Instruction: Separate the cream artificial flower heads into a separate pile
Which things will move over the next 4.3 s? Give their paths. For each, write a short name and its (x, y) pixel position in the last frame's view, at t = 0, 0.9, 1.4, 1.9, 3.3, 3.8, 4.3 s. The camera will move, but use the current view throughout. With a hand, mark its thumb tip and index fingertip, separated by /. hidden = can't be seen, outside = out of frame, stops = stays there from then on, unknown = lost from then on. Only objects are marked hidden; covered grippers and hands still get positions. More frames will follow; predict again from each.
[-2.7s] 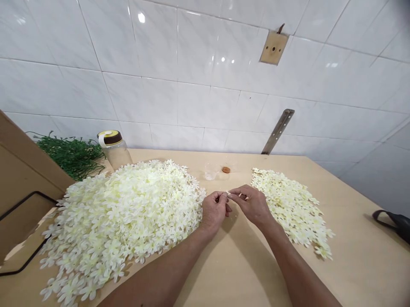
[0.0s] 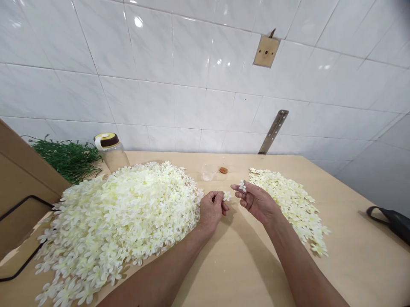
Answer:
cream artificial flower head: (242, 186) (238, 196) (236, 196) (234, 197) hidden hidden hidden
right hand: (244, 183)/(241, 189) (240, 191)/(238, 192) (236, 195)/(237, 191) (235, 193)/(235, 190) (203, 190)/(203, 194) (216, 196)/(215, 201) (195, 185)/(192, 177)

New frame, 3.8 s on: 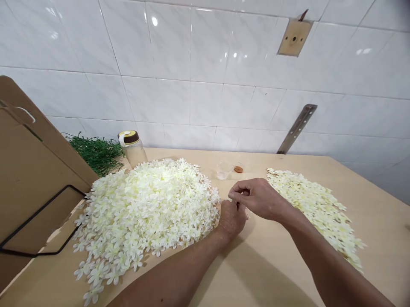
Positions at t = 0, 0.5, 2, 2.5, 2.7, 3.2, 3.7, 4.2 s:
right hand: (233, 196)/(232, 201) (213, 184)/(208, 175) (251, 195)/(251, 207) (253, 194)/(256, 209) (253, 194)/(256, 210) (251, 199)/(253, 209) (251, 192)/(252, 200) (224, 169)/(227, 173)

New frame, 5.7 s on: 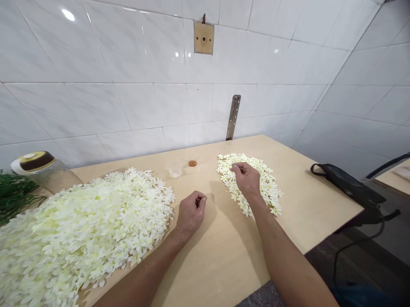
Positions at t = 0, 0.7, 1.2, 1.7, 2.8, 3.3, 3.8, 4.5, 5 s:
cream artificial flower head: hidden hidden (209, 191) (196, 187) (196, 188) (194, 190) (193, 187) (199, 189) (197, 190)
left hand: (205, 200)/(206, 203) (252, 203)/(249, 202) (208, 190)/(211, 194) (196, 186)/(196, 190) (200, 189)/(198, 188) (193, 184)/(194, 196) (191, 183)/(192, 195) (195, 186)/(195, 196) (195, 190)/(193, 196)
right hand: (234, 167)/(231, 168) (246, 165)/(243, 165) (217, 176)/(216, 176) (198, 191)/(196, 185) unknown

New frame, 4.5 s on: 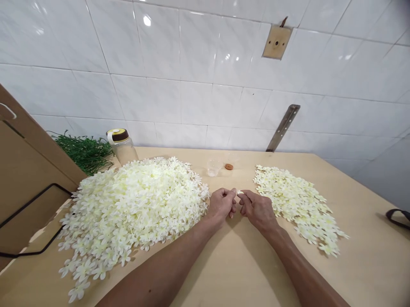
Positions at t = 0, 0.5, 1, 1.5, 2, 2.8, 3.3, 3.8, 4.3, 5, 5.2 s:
cream artificial flower head: (240, 194) (238, 194) (245, 195) (235, 194) (235, 196) (237, 191) (238, 193) (237, 194) (241, 195) (255, 187) (255, 187)
left hand: (236, 189)/(234, 199) (236, 193)/(233, 199) (237, 192)/(238, 202) (236, 189)/(234, 197) (235, 185)/(233, 198) (238, 187)/(235, 195) (238, 187)/(233, 200) (238, 188)/(236, 199) (243, 194)/(240, 201) (238, 197)/(238, 195) (237, 196)/(237, 194)
right hand: (241, 194)/(239, 202) (235, 196)/(234, 187) (244, 193)/(244, 200) (237, 198)/(232, 186) (236, 198)/(234, 195) (239, 195)/(240, 193) (239, 197)/(235, 188) (241, 194)/(239, 198) (244, 190)/(236, 190) (255, 186)/(251, 193) (245, 190)/(243, 191)

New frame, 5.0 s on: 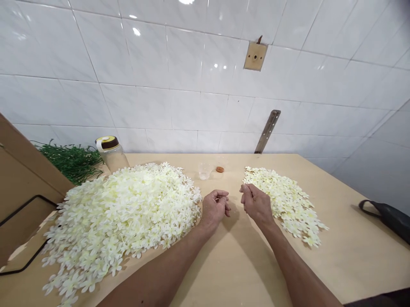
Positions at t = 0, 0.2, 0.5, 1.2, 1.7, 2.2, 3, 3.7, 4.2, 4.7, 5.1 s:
cream artificial flower head: (243, 188) (243, 187) (243, 186) (242, 187) (235, 192) (228, 193) (231, 201) (242, 191) (246, 188) (252, 186) (248, 187)
left hand: (228, 198)/(228, 196) (228, 197)/(228, 196) (227, 199)/(228, 196) (227, 199)/(228, 196) (225, 191)/(226, 195) (226, 191)/(226, 196) (233, 196)/(236, 199) (226, 196)/(226, 194) stops
right hand: (243, 186)/(240, 194) (234, 191)/(233, 192) (243, 186)/(240, 189) (243, 187)/(238, 190) (233, 192)/(230, 198) (231, 195)/(229, 187) (231, 193)/(230, 191) (237, 191)/(236, 188) (247, 184)/(243, 193) (247, 187)/(246, 184) (249, 184)/(247, 188)

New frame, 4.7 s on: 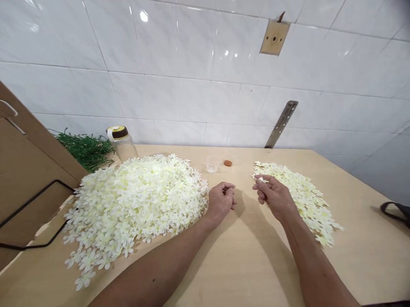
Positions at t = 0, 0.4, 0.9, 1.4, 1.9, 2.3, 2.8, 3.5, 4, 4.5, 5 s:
cream artificial flower head: (263, 180) (258, 181) (262, 180) (266, 178) (255, 182) (242, 184) (237, 186) stops
left hand: (233, 190)/(236, 189) (234, 190)/(236, 189) (234, 191)/(236, 189) (230, 186)/(231, 184) (231, 188)/(233, 186) (239, 184)/(239, 192) stops
right hand: (257, 181)/(256, 178) (260, 178)/(257, 182) (268, 175)/(261, 184) (264, 178)/(261, 174) (256, 179)/(249, 183) (242, 187)/(241, 182) (242, 188)/(241, 179) (240, 187)/(238, 187) stops

